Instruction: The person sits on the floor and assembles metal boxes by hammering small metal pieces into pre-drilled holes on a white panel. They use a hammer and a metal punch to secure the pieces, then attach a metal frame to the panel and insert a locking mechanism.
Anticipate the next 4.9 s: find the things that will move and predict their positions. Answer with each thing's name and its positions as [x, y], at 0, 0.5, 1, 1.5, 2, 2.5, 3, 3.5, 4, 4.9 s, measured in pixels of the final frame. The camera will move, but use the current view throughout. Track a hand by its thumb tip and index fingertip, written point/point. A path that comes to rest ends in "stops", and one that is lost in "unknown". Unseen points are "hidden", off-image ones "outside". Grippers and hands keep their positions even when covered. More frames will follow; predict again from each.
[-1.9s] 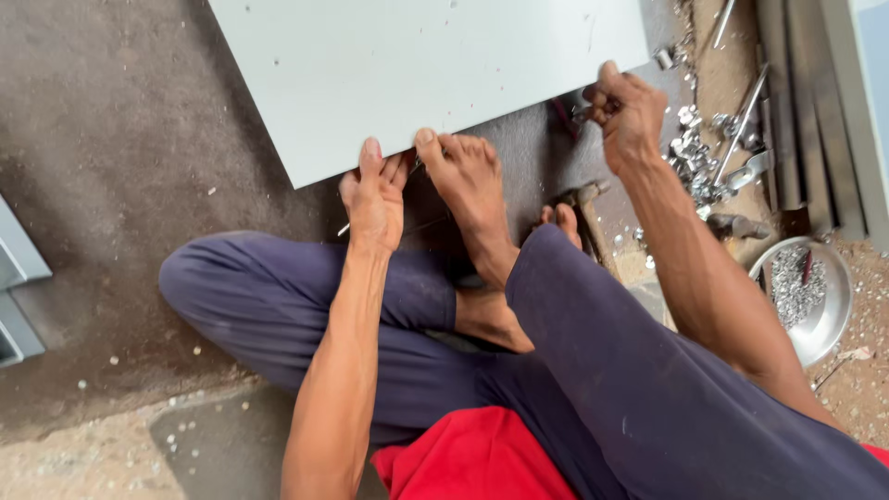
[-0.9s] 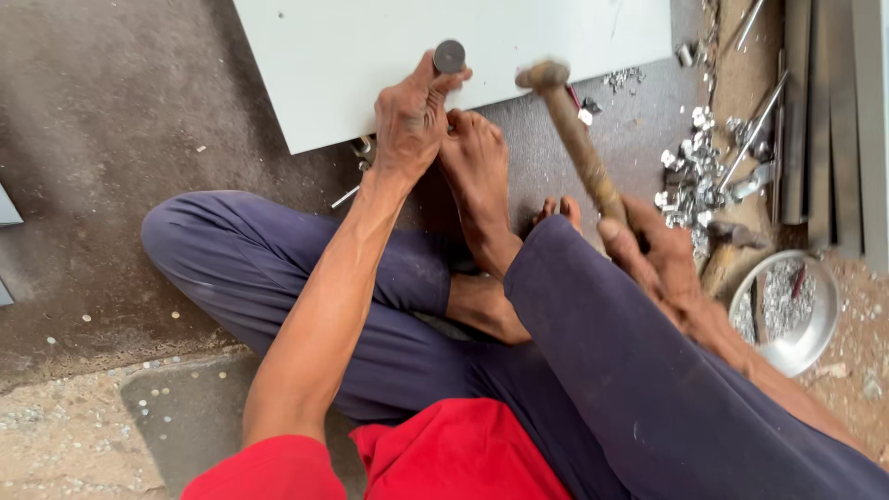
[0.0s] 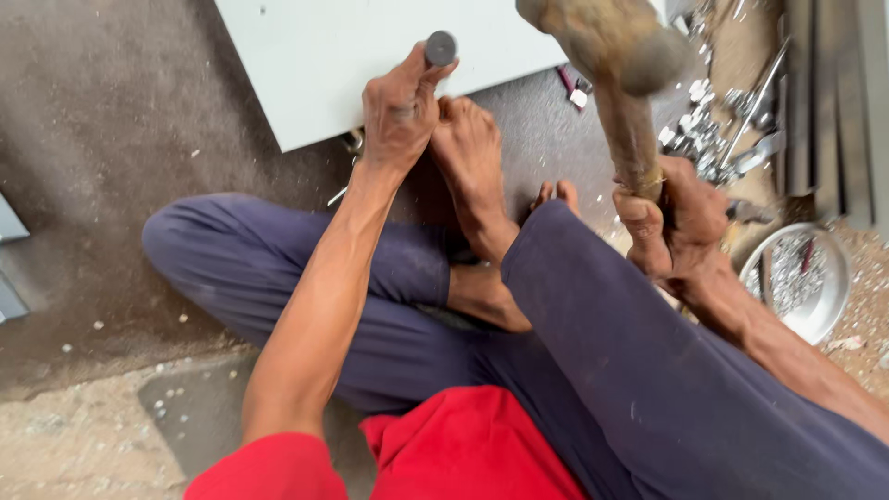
white metal box panel: [417, 49] [417, 49] [417, 49] [417, 49] [417, 49] [417, 49] [417, 49] outside outside outside
wooden-handled ball-peen hammer: [628, 125] [592, 104] [601, 94] [592, 65] [617, 62] [643, 83] [688, 109] outside [494, 54] outside
round-headed metal punch: [439, 61] [468, 36] [453, 31] outside [499, 2] [507, 23] [507, 25] [213, 63] outside outside
left hand: [446, 71]/[448, 64] [473, 42]/[475, 23] [463, 46]/[463, 19] outside [498, 6]/outside [498, 30]/[502, 9] [510, 41]/[514, 27] [208, 60]/[215, 57] outside outside
right hand: [622, 204]/[616, 187] [623, 182]/[620, 179] [614, 174]/[613, 159] [608, 132]/[612, 149] [631, 140]/[631, 157] [647, 171]/[643, 181] [654, 179]/[644, 181] [640, 14]/outside [522, 121]/[530, 112] [559, 86]/[561, 65]

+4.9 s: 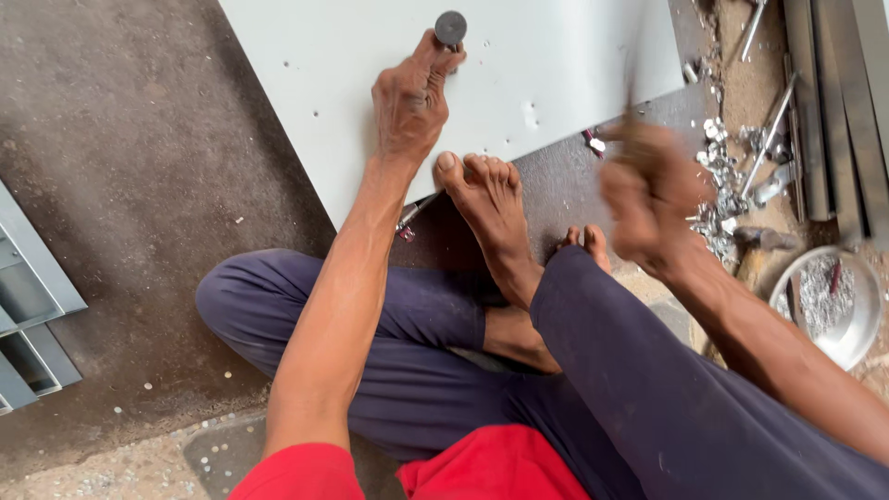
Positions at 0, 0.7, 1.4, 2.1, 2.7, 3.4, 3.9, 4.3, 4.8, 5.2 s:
wooden-handled ball-peen hammer: [635, 90] [708, 68] [610, 205] [591, 212] stops
round-headed metal punch: [450, 42] [476, 34] [402, 138] [437, 214] [459, 262] stops
small chrome latch loop: hidden hidden hidden hidden hidden [310, 252] [489, 144] [487, 149] [499, 163] [481, 133]
left hand: [455, 60]/[447, 30] [480, 44]/[476, 27] [420, 149]/[426, 162] [417, 226]/[374, 182] [406, 248]/[400, 202] [298, 268]/[303, 218] [491, 163]/[492, 141] [493, 174]/[492, 154] [490, 186]/[490, 166] [457, 140]/[459, 124]
right hand: [603, 156]/[602, 135] [676, 150]/[664, 135] [627, 245]/[633, 222] [626, 121]/[628, 115] [626, 78]/[631, 73] [620, 104]/[622, 97] [549, 157]/[550, 151] [516, 165]/[513, 154] [506, 162]/[513, 151] [498, 124]/[504, 108]

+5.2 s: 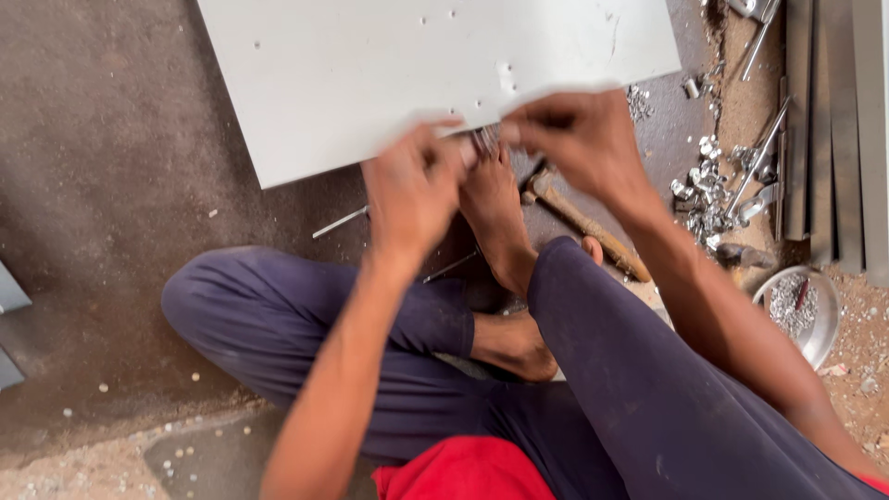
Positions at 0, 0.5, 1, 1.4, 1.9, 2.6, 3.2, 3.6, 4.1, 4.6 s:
white metal box panel: [438, 69] [438, 69] [428, 23] outside [400, 25] outside [360, 64] [345, 74] [373, 76] [370, 62]
wooden-handled ball-peen hammer: [583, 225] [583, 225] [583, 225] [583, 225] [583, 225] [583, 225] [583, 225] [598, 226] [551, 136] [529, 140]
small chrome latch loop: [486, 140] [467, 101] [454, 109] hidden hidden hidden hidden hidden hidden hidden
rectangular steel anvil block: [474, 131] [474, 131] [474, 131] [474, 131] [467, 118] [459, 105] [459, 112] [460, 116] stops
left hand: [461, 148]/[465, 130] [454, 103]/[453, 87] [459, 157]/[453, 144] [419, 140]/[412, 57] [436, 96]/[451, 115] [362, 16]/[383, 16] [421, 154]/[421, 143] [422, 130]/[409, 114] [420, 132]/[387, 101] [418, 138]/[381, 104]
right hand: [505, 132]/[510, 115] [492, 93]/[494, 80] [480, 146]/[464, 94] outside [476, 56]/[489, 106] [406, 64]/[462, 9] [547, 90]/[541, 100] [612, 249]/[632, 232] [556, 202]/[550, 208] [485, 188]/[485, 172]

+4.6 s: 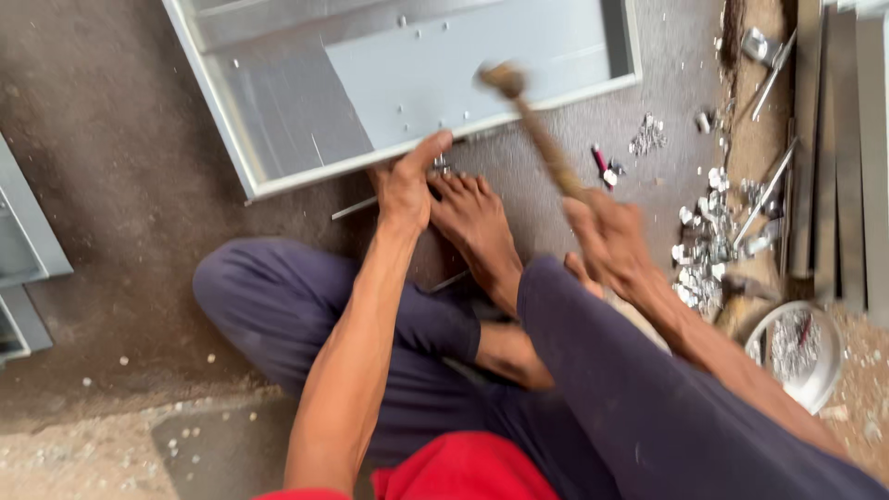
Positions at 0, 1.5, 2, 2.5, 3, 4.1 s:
white metal box panel: [410, 72] [470, 78] [487, 53] [449, 7] stops
wooden-handled ball-peen hammer: [549, 153] [756, 259] [580, 167] [588, 224] stops
small square chrome bracket: [610, 176] [610, 176] [610, 176] [589, 172] [570, 168] [589, 163]
left hand: [444, 146]/[412, 114] [455, 142]/[434, 118] [458, 136]/[425, 108] [606, 179]/[625, 182] [558, 183]/[557, 155] [572, 182]/[573, 175]
right hand: [504, 196]/[504, 181] [586, 222]/[585, 212] [574, 226]/[571, 221] [636, 206]/[643, 188] [662, 156]/[663, 140] [588, 180]/[590, 177]

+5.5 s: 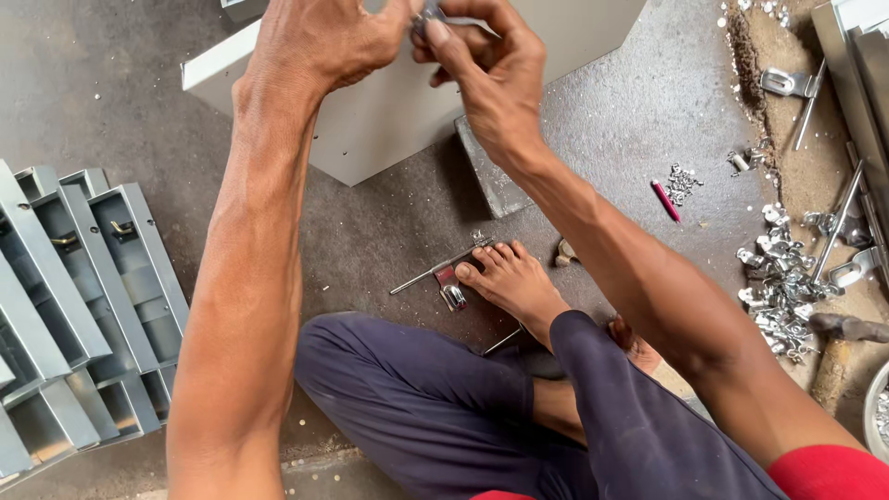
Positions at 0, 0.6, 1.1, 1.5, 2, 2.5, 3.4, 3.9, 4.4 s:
white metal box panel: hidden [412, 70] [516, 126] [523, 115] [523, 113] [495, 162] [522, 168] [529, 178] [520, 164]
wooden-handled ball-peen hammer: [632, 278] [632, 278] [632, 278] [632, 278] [632, 278] [632, 278] [591, 247] [618, 232] [661, 279]
right hand: [438, 29]/[442, 10] [432, 41]/[437, 24] [555, 171]/[540, 176] [549, 177]/[552, 185] [545, 159]/[545, 161] [592, 211]/[615, 193] [634, 302]/[638, 298] [624, 288]/[634, 291] [685, 308]/[700, 315]

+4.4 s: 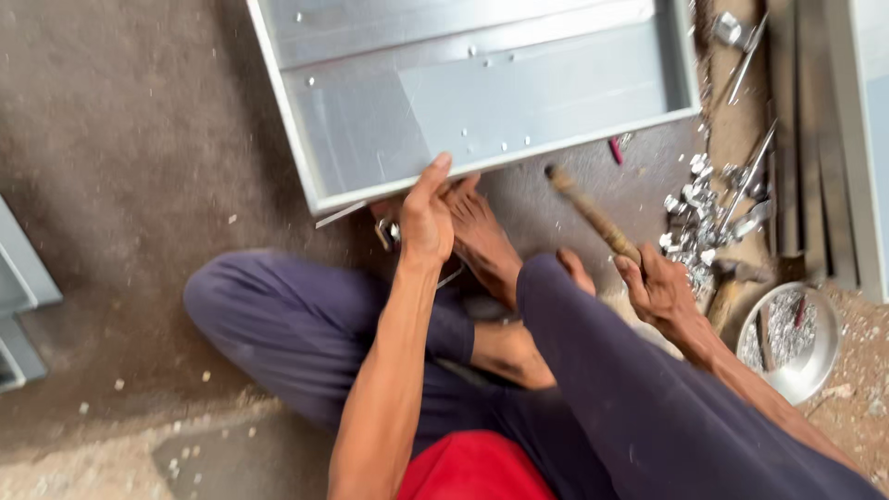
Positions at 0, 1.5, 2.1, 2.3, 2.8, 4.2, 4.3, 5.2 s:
white metal box panel: [479, 83] [507, 61] [519, 70] [521, 79] [515, 52] [498, 82] stops
wooden-handled ball-peen hammer: [600, 222] [587, 220] [544, 175] [782, 262] [568, 176] [603, 238] stops
sliding bolt rod with red hasp: [372, 203] [372, 203] [372, 203] [372, 203] [372, 203] [321, 225] [317, 217] [294, 209]
left hand: [449, 164]/[451, 148] [395, 105]/[360, 102] [401, 98]/[359, 81] [403, 102]/[359, 83] [393, 102]/[354, 87] [355, 193]/[360, 176] [348, 200]/[351, 179] [326, 183]/[319, 174]
right hand: [615, 252]/[626, 258] [605, 259]/[612, 250] [534, 214]/[541, 223] [460, 186]/[455, 171] [438, 176]/[466, 144] [561, 233]/[555, 234] [598, 243]/[597, 243] [627, 127]/[624, 118]

